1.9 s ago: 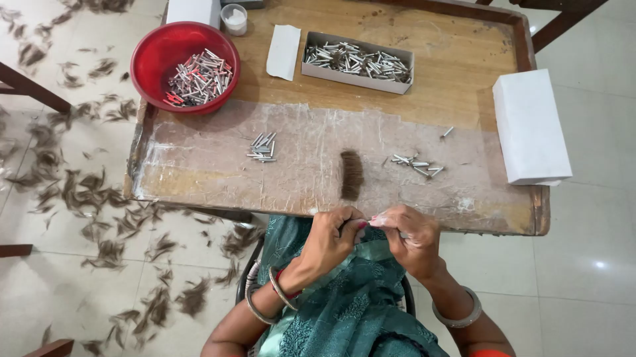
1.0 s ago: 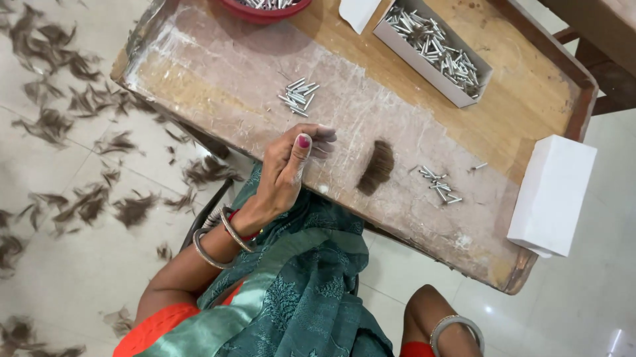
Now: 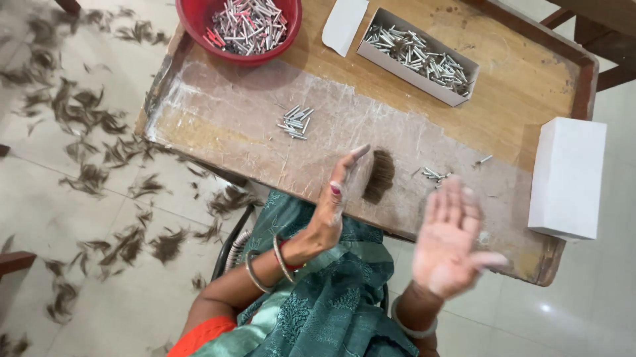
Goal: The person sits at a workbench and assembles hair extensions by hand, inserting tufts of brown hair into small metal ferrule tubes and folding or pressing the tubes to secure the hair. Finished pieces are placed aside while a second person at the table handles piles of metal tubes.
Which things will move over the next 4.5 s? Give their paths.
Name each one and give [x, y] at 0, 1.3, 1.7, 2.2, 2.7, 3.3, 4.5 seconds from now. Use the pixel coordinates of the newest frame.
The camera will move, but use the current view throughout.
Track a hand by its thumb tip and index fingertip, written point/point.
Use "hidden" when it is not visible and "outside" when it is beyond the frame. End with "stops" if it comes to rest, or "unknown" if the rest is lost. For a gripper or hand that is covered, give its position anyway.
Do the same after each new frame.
tuft of brown hair: hidden hidden hidden [383, 194] [379, 204] [395, 213] [395, 179]
left hand: [336, 185]/[366, 150] [316, 172]/[338, 137] [318, 172]/[343, 138] [371, 194]/[376, 171] [371, 210]/[376, 197] [382, 231]/[396, 209] [376, 179]/[381, 174]
right hand: [507, 261]/[471, 196] [388, 209]/[390, 203] [384, 204]/[392, 198] [379, 201]/[384, 197] [382, 210]/[389, 210] [391, 224]/[392, 221] [407, 178]/[405, 175]

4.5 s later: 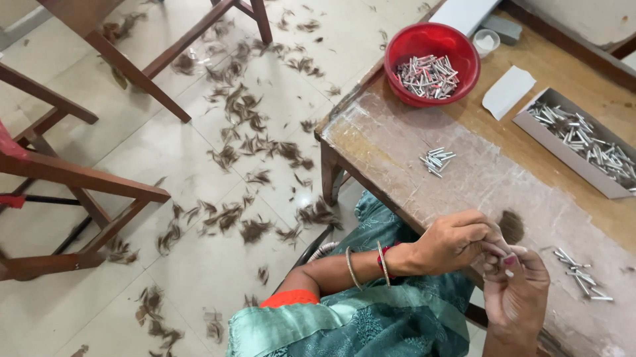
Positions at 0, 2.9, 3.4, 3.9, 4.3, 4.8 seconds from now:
tuft of brown hair: [503, 253] hidden hidden hidden [521, 251] [538, 251]
left hand: [486, 243]/[494, 240] [525, 280]/[540, 275] [530, 277]/[547, 274] [526, 270]/[543, 269] [508, 245]/[514, 246] [527, 246]/[532, 250]

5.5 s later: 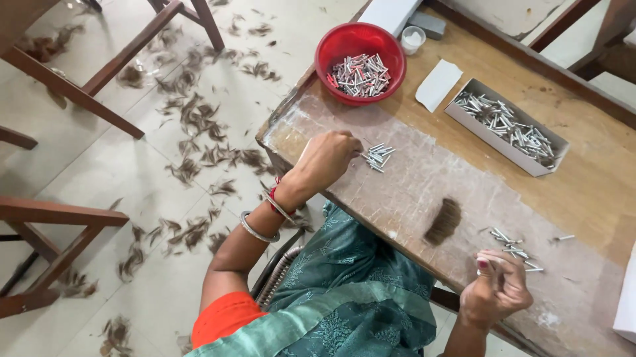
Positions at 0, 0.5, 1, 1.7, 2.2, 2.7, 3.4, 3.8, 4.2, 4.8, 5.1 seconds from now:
tuft of brown hair: [482, 261] [484, 261] [456, 259] [453, 265] [457, 272] [453, 273] [446, 260] [451, 258] [454, 251] [450, 261] [453, 259]
small metal ferrule tube: hidden [382, 158] [446, 248] [449, 263] [452, 270] [448, 271] [442, 258] [449, 254] [451, 248] [447, 258] [450, 256]
left hand: [355, 149]/[360, 148] [372, 167]/[367, 164] [435, 250]/[435, 241] [442, 265]/[451, 261] [437, 265]/[451, 262] [438, 265]/[446, 264] [434, 260]/[441, 259] [439, 252]/[440, 250] [439, 245]/[436, 240] [435, 250]/[429, 241] [437, 251]/[432, 241]
right hand: [483, 255]/[485, 261] [486, 255]/[487, 259] [461, 261]/[461, 259] [465, 266]/[460, 266] [462, 272]/[463, 271] [456, 275]/[458, 273] [450, 267]/[449, 262] [452, 260]/[451, 257] [452, 261]/[460, 242] [472, 277]/[461, 261] [459, 276]/[458, 255]

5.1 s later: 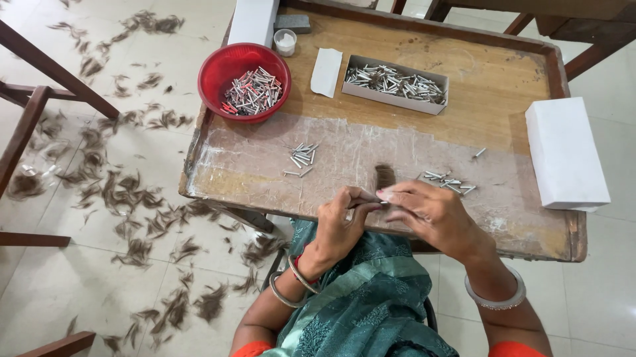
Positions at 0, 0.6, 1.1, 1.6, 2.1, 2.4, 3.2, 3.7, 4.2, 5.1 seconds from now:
tuft of brown hair: [383, 202] [382, 206] [385, 202] [382, 202] [376, 208] [320, 217] [313, 228] [317, 227] [324, 232] hidden
small metal ferrule tube: [380, 201] [382, 206] [387, 202] [384, 202] [378, 207] [323, 215] [315, 225] [320, 225] [327, 231] hidden
left hand: [371, 203]/[362, 196] [370, 204]/[365, 196] [373, 202]/[368, 189] [372, 204]/[374, 196] [244, 205]/[234, 200] [306, 229]/[301, 206] [304, 230]/[305, 224] [311, 229]/[312, 225] [319, 233]/[323, 232] [327, 198]/[342, 175]
right hand: [392, 214]/[381, 197] [403, 210]/[390, 206] [394, 203]/[399, 165] [385, 207]/[392, 168] [376, 215]/[382, 176] [331, 219]/[336, 183] [332, 221]/[319, 219] [336, 218]/[327, 216] [338, 222]/[329, 224] [438, 208]/[432, 177]

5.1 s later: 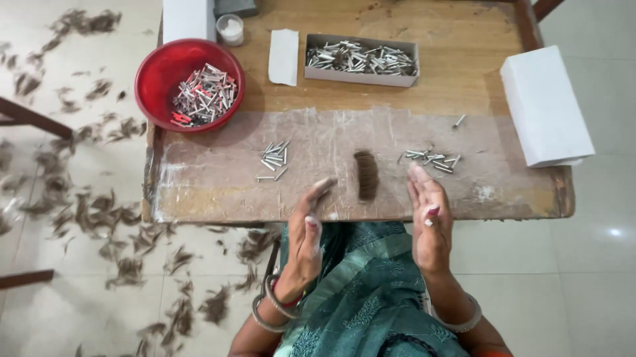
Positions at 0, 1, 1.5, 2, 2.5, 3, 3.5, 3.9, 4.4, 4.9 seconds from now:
tuft of brown hair: hidden hidden hidden [373, 193] [370, 196] [389, 194] [389, 205] [379, 194] [376, 187] [382, 184]
left hand: [312, 220]/[325, 183] [306, 196]/[315, 156] [301, 200]/[316, 160] [332, 191]/[336, 164] [364, 206]/[365, 189] [369, 208]/[367, 185] [380, 214]/[386, 202] [373, 198]/[374, 195] [368, 187]/[371, 184] [369, 183]/[371, 184]
right hand: [436, 208]/[424, 169] [390, 211]/[385, 206] [377, 203]/[381, 193] [373, 200]/[375, 193] [372, 201]/[378, 195] [388, 201]/[388, 199] [393, 213]/[391, 213] [388, 196]/[389, 196] [380, 190]/[378, 182] [522, 196]/[513, 189]

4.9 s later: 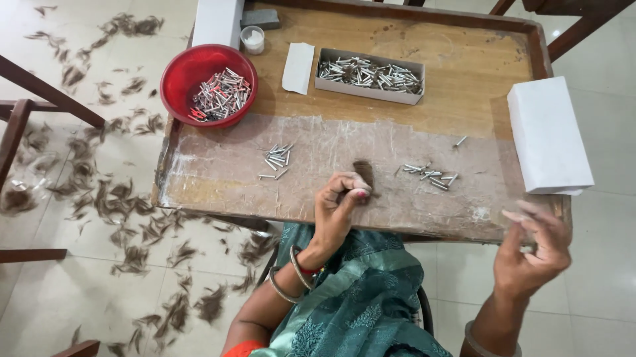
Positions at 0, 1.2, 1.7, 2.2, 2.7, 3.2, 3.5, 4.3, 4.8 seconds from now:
tuft of brown hair: [373, 194] [419, 193] [386, 201] [384, 207] [375, 200] [375, 208] [380, 202] [377, 211] [374, 213]
small metal ferrule tube: [266, 177] hidden [378, 196] [378, 203] [368, 198] [371, 210] [374, 205] [368, 212] [368, 214]
left hand: [360, 192]/[362, 192] [266, 180]/[268, 175] [364, 216]/[376, 201] [373, 220]/[379, 207] [361, 200]/[364, 198] [369, 208]/[373, 210] [366, 211]/[369, 204] [361, 214]/[368, 207] [359, 214]/[365, 210]
right hand: [512, 224]/[503, 215] [422, 188]/[423, 189] [392, 201]/[387, 200] [386, 214]/[381, 202] [380, 207]/[376, 196] [375, 209]/[377, 208] [390, 206]/[391, 207] [385, 211]/[386, 210] [382, 214]/[381, 211]

